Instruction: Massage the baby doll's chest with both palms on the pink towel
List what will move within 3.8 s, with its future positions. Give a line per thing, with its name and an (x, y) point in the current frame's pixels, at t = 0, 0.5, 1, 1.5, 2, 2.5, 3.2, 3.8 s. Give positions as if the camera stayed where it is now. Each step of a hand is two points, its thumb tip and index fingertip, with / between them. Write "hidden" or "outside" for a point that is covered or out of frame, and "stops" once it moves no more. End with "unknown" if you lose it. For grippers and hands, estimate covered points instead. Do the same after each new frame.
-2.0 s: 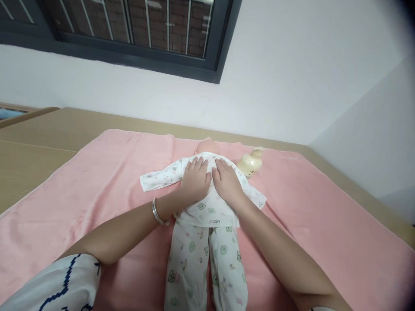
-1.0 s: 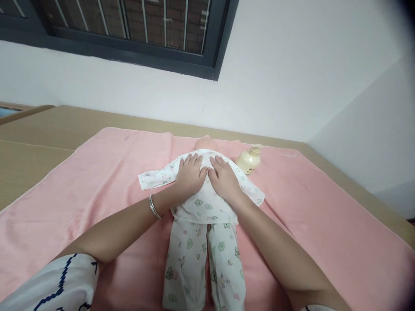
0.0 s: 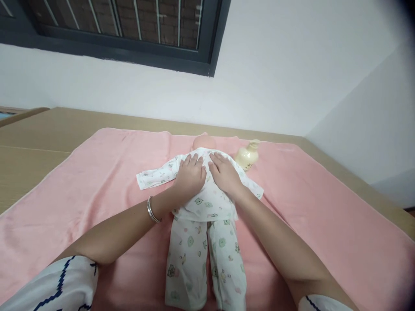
baby doll in white patterned pajamas: (204, 193) (204, 193) (202, 192) (204, 191) (205, 192) (205, 193) (206, 195) (215, 198)
left hand: (202, 166)/(201, 157) (202, 168)/(201, 158) (200, 161)/(198, 153) (196, 161)/(199, 155) (195, 160)/(199, 156) (196, 161)/(200, 158) (201, 165)/(201, 158) (220, 157)/(222, 152)
right hand: (209, 163)/(209, 154) (208, 168)/(206, 157) (204, 174)/(203, 161) (205, 168)/(205, 152) (203, 169)/(203, 155) (203, 170)/(203, 156) (203, 171)/(205, 156) (220, 164)/(217, 152)

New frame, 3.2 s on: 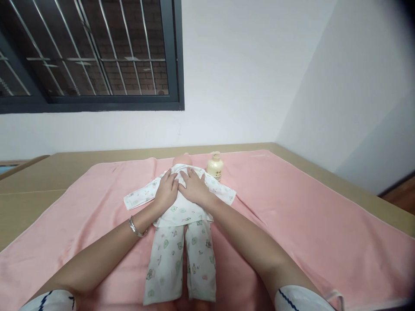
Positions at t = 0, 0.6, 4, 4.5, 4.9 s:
baby doll in white patterned pajamas: (183, 202) (186, 201) (164, 192) (179, 200) (179, 200)
left hand: (176, 178)/(178, 173) (185, 168)/(188, 164) unknown
right hand: (178, 183)/(180, 171) (188, 173)/(187, 165) (132, 270)/(123, 232) (175, 182)/(173, 172) (178, 182)/(181, 172)

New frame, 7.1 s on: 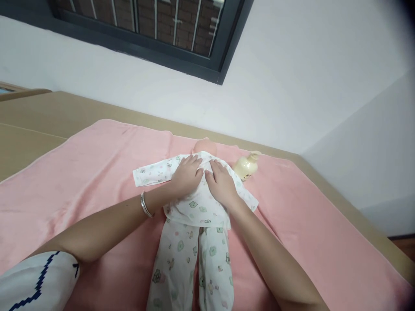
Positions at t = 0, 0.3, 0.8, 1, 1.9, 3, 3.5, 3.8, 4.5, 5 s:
right hand: (206, 171)/(209, 161) (208, 170)/(204, 170) (208, 176)/(204, 178) (209, 171)/(203, 172) (208, 171)/(207, 160) (207, 173)/(203, 167) (207, 174)/(205, 166) (208, 170)/(210, 159) stops

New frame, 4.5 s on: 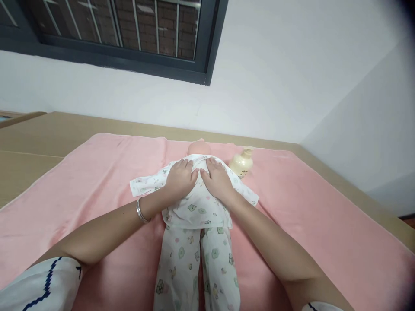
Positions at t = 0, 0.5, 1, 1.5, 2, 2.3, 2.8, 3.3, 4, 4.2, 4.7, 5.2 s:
right hand: (202, 168)/(207, 159) (202, 168)/(206, 159) (202, 168)/(206, 159) (202, 168)/(205, 159) (202, 168)/(205, 159) (202, 168)/(205, 159) (201, 176)/(199, 173) (201, 177)/(201, 167) (202, 177)/(200, 171) (202, 171)/(203, 164) (201, 176)/(197, 172) (200, 171)/(204, 160)

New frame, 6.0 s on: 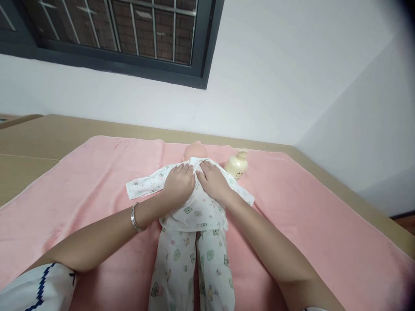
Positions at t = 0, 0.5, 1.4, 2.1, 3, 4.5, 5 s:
left hand: (192, 175)/(193, 167) (193, 179)/(195, 166) (191, 170)/(192, 162) (188, 167)/(190, 160) (208, 142)/(220, 145) (188, 166)/(219, 176) unknown
right hand: (198, 169)/(198, 164) (201, 170)/(197, 168) (200, 167)/(196, 167) (193, 174)/(191, 165) (232, 155)/(236, 139) (165, 242)/(175, 189) (168, 271)/(161, 214)

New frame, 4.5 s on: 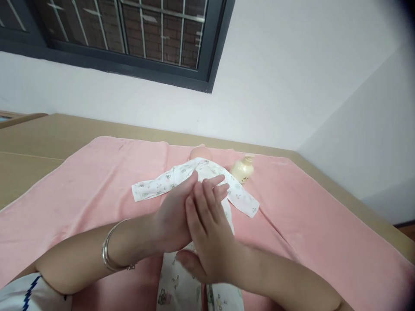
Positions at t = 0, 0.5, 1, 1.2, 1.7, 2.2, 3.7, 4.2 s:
right hand: (176, 249)/(190, 197) (183, 281)/(178, 223) (173, 277)/(187, 224) (168, 276)/(185, 218) (174, 265)/(186, 191) (188, 223)/(189, 187) (205, 174)/(205, 168) (204, 178)/(204, 174)

